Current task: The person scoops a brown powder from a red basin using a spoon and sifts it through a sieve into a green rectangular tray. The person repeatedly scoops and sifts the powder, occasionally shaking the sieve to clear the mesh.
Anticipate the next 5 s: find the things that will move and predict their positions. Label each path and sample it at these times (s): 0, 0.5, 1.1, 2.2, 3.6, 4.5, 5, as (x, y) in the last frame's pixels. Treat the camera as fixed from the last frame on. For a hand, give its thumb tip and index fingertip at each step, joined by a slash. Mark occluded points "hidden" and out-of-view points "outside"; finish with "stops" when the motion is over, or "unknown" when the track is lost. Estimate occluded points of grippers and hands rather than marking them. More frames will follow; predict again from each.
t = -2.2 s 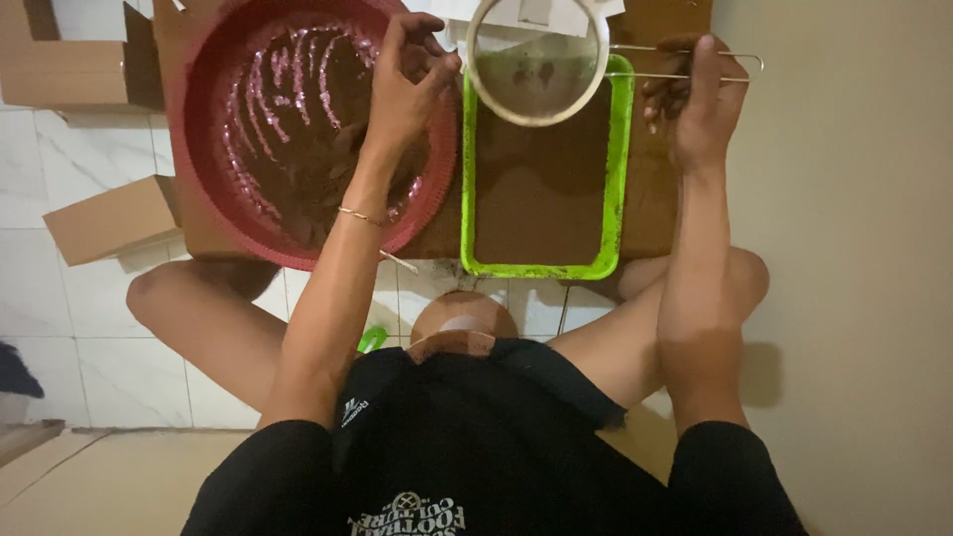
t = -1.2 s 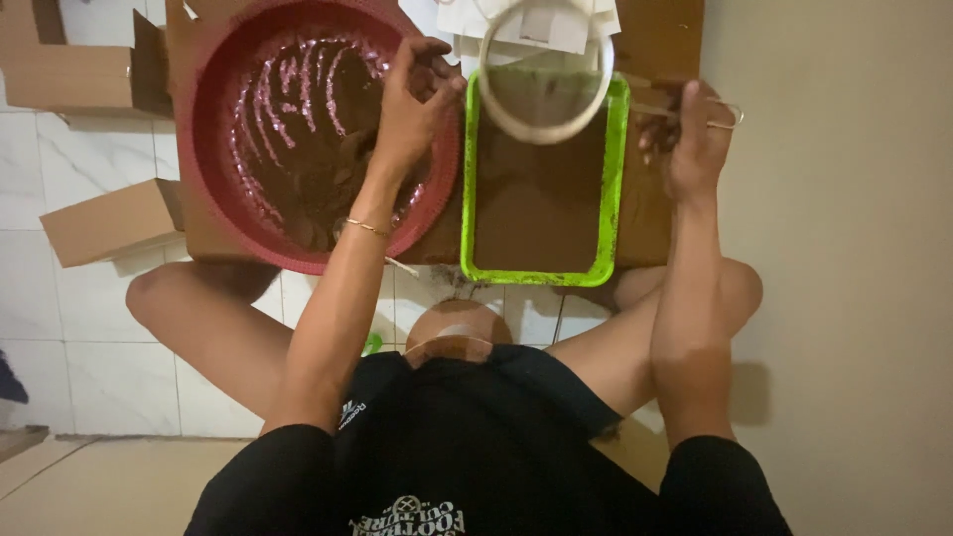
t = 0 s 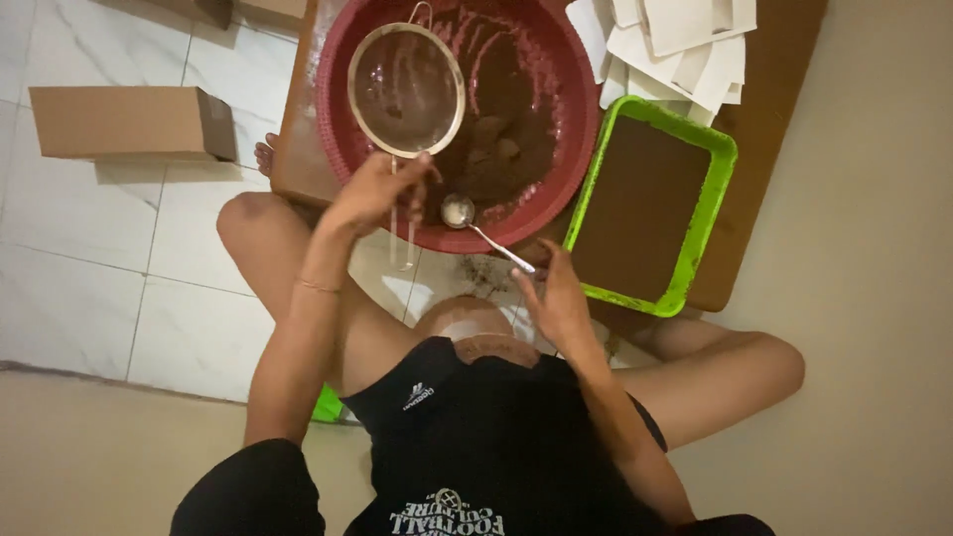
metal sieve with wire handle: (407, 95) (372, 94) (367, 93) (399, 107) (410, 117) (399, 110) (378, 100)
metal spoon: (482, 234) (493, 217) (513, 170) (478, 137) (462, 122) (537, 168) (545, 52)
left hand: (428, 149)/(414, 190) (391, 138)/(382, 189) (388, 135)/(381, 190) (407, 148)/(397, 199) (410, 155)/(416, 205) (394, 142)/(404, 196) (375, 137)/(416, 175)
right hand: (513, 273)/(541, 241) (517, 246)/(518, 262) (524, 198)/(522, 214) (497, 173)/(490, 202) (488, 160)/(489, 152) (549, 195)/(531, 211) (558, 82)/(558, 64)

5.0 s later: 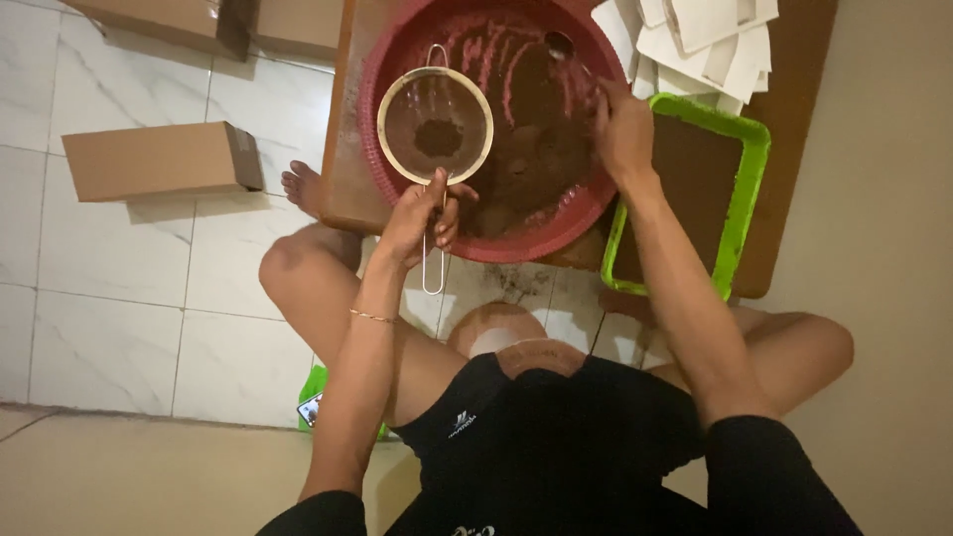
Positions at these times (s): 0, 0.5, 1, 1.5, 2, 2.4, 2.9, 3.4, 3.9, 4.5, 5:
metal sieve with wire handle: (435, 130) (417, 125) (420, 127) (421, 126) (424, 120) (420, 128) (412, 120) (415, 128) (413, 124) (415, 127) (420, 137)
metal spoon: (582, 69) (540, 143) (554, 108) (569, 68) (520, 151) (552, 43) (524, 135) (495, 62) (538, 61) (522, 137) (508, 95)
left hand: (436, 168)/(472, 202) (417, 161)/(450, 187) (416, 158)/(443, 208) (422, 164)/(453, 193) (422, 157)/(457, 192) (418, 159)/(448, 203) (409, 145)/(424, 215) (414, 168)/(452, 201) (413, 166)/(452, 199) (412, 154)/(413, 225) (418, 160)/(420, 229)
right hand: (601, 99)/(597, 79) (580, 163)/(562, 149) (569, 100)/(575, 91) (593, 98)/(588, 87) (575, 159)/(552, 151) (561, 66)/(563, 58) (572, 154)/(560, 143) (522, 102)/(522, 90) (572, 92)/(560, 72) (569, 158)/(551, 141) (517, 131)/(512, 120)

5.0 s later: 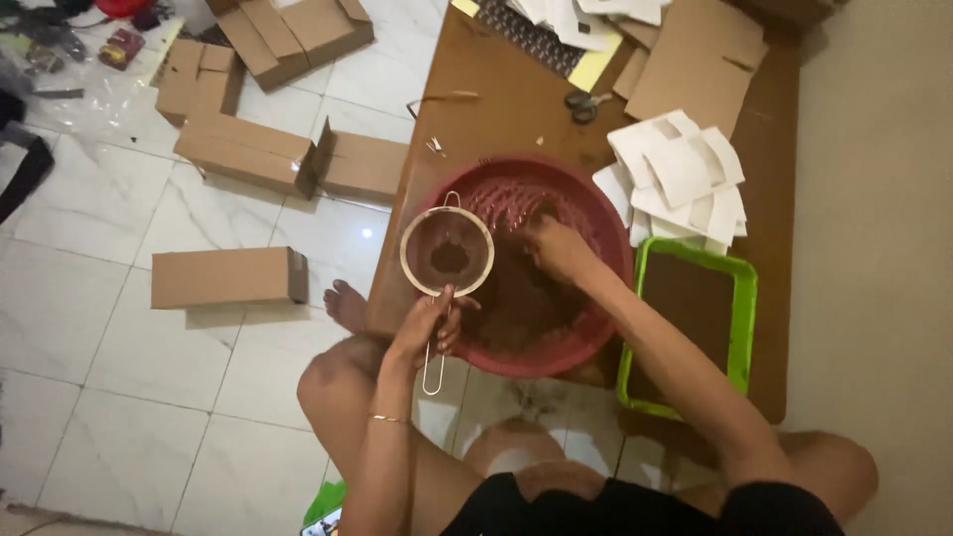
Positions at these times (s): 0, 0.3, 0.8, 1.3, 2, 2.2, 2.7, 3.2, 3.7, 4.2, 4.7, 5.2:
metal sieve with wire handle: (447, 255) (452, 247) (459, 247) (459, 245) (459, 247) (457, 247) (464, 245) (463, 249) (481, 248) (499, 266) (566, 278) (607, 275)
metal spoon: (517, 222) (566, 235) (547, 242) (564, 201) (602, 206) (592, 201) (574, 251) (581, 198) (613, 269) (613, 319) stops
left hand: (444, 272)/(443, 328) (447, 274)/(464, 302) (453, 262)/(445, 320) (455, 274)/(484, 298) (454, 276)/(483, 300) (456, 276)/(482, 300) (457, 271)/(480, 305) (456, 277)/(484, 302) (475, 271)/(476, 317) (491, 294)/(512, 319) (587, 306)/(595, 314) (645, 304)/(641, 297)
right hand: (525, 249)/(521, 241) (596, 256)/(596, 260) (570, 255)/(550, 241) (580, 219)/(573, 212) (625, 224)/(617, 215) (608, 218)/(605, 209) (609, 277)/(596, 264) (591, 227)/(588, 211) (631, 294)/(624, 281) (612, 391)/(633, 357) (568, 409)/(603, 349) (657, 341)/(649, 325)

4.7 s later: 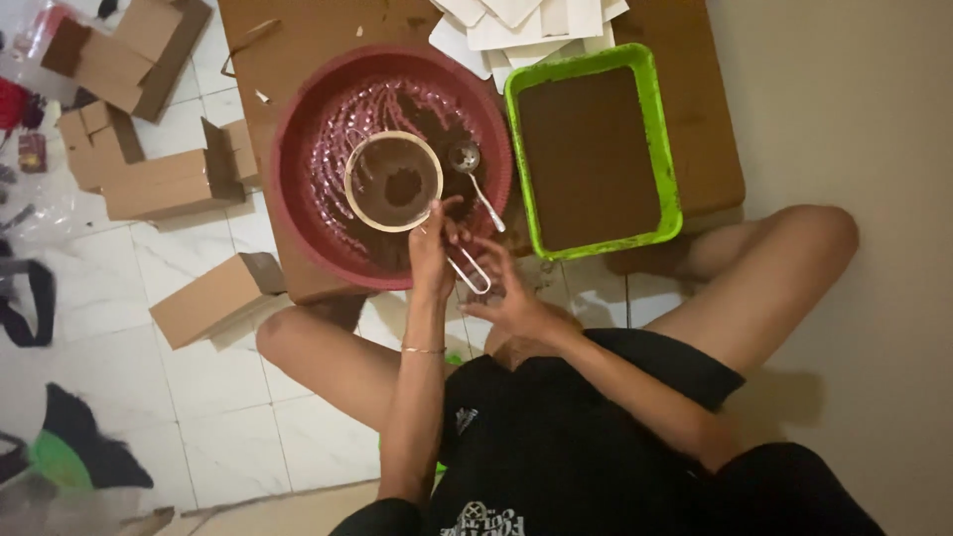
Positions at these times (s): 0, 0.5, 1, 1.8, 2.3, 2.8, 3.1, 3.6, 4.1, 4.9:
metal sieve with wire handle: (396, 185) (423, 160) (581, 134) (612, 103) (607, 106) (594, 123) (589, 115) (579, 137) (572, 138) (568, 157)
left hand: (431, 201)/(457, 200) (475, 170)/(495, 155) (510, 178)/(497, 149) (545, 123)/(475, 79) (542, 131)/(470, 82) (525, 143)/(462, 94) (522, 148)/(454, 101) (519, 159)/(455, 108) (511, 174)/(449, 123) (510, 189)/(449, 129)
right hand: (461, 309)/(478, 233) (524, 197)/(512, 183) (731, 63)/(682, 87) (784, 45)/(728, 67) (778, 55)/(732, 74) (756, 61)/(711, 83) (753, 65)/(704, 83) (737, 74)/(698, 95) (729, 81)/(692, 101) (726, 98)/(690, 120)

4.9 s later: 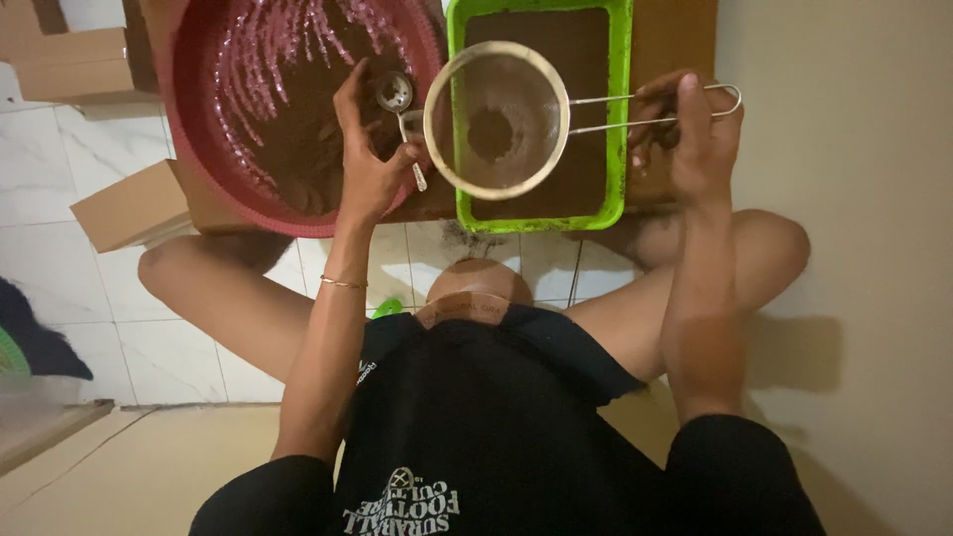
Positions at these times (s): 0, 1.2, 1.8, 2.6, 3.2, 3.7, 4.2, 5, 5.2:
metal sieve with wire handle: (502, 121) (572, 120) (593, 91) (610, 83) (610, 91) (611, 76) (607, 80) (617, 20) (618, 21)
left hand: (428, 150)/(366, 65) (480, 145)/(427, 35) (510, 137)/(453, 19) (526, 129)/(463, 15) (528, 122)/(467, 11) (529, 122)/(470, 9) (530, 96)/outside (534, 53)/outside (538, 46)/outside
right hand: (687, 78)/(646, 98) (801, 61)/(749, 85) (835, 51)/(771, 79) (851, 50)/(787, 70) (845, 42)/(787, 69) (842, 42)/(782, 67) (843, 23)/(775, 53) outside/(793, 14) outside/(794, 10)

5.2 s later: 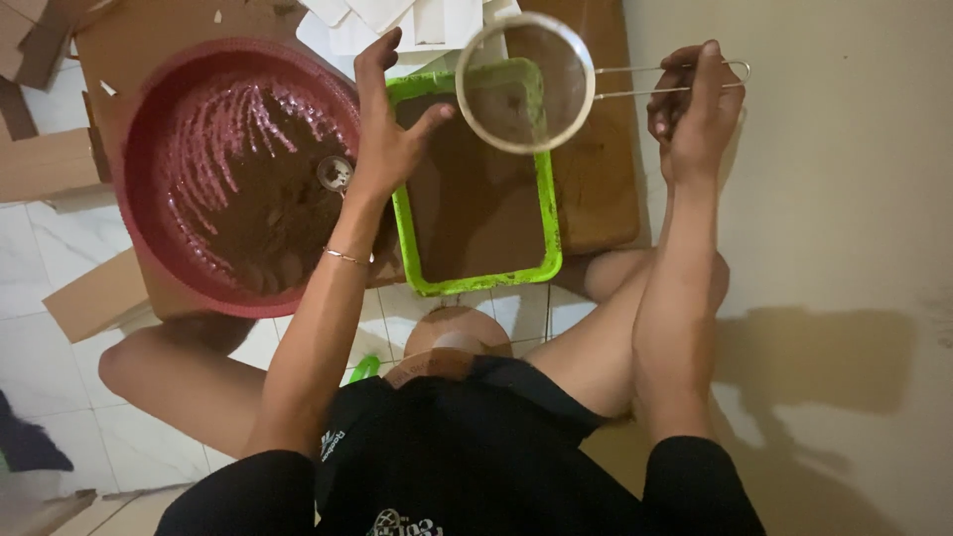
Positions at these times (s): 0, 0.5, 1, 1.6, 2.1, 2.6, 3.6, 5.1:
metal sieve with wire handle: (529, 83) (527, 69) (521, 76) (516, 65) (512, 41) (362, 162) (146, 210) (62, 213)
metal spoon: (341, 192) (341, 192) (341, 192) (341, 192) (341, 192) (341, 192) (341, 192) (266, 91)
left hand: (464, 108)/(397, 30) (445, 88)/(391, 19) (451, 81)/(392, 16) (437, 81)/(383, 22) (453, 144)/(438, 117) (435, 214)/(446, 197) (184, 258)/(211, 260) (91, 260)/(155, 259)
right hand: (718, 47)/(670, 66) (712, 47)/(665, 63) (707, 48)/(658, 63) (698, 43)/(654, 59) (676, 79)/(636, 78) (438, 263)/(439, 244) (341, 300)/(359, 261) (273, 117)/(259, 101)

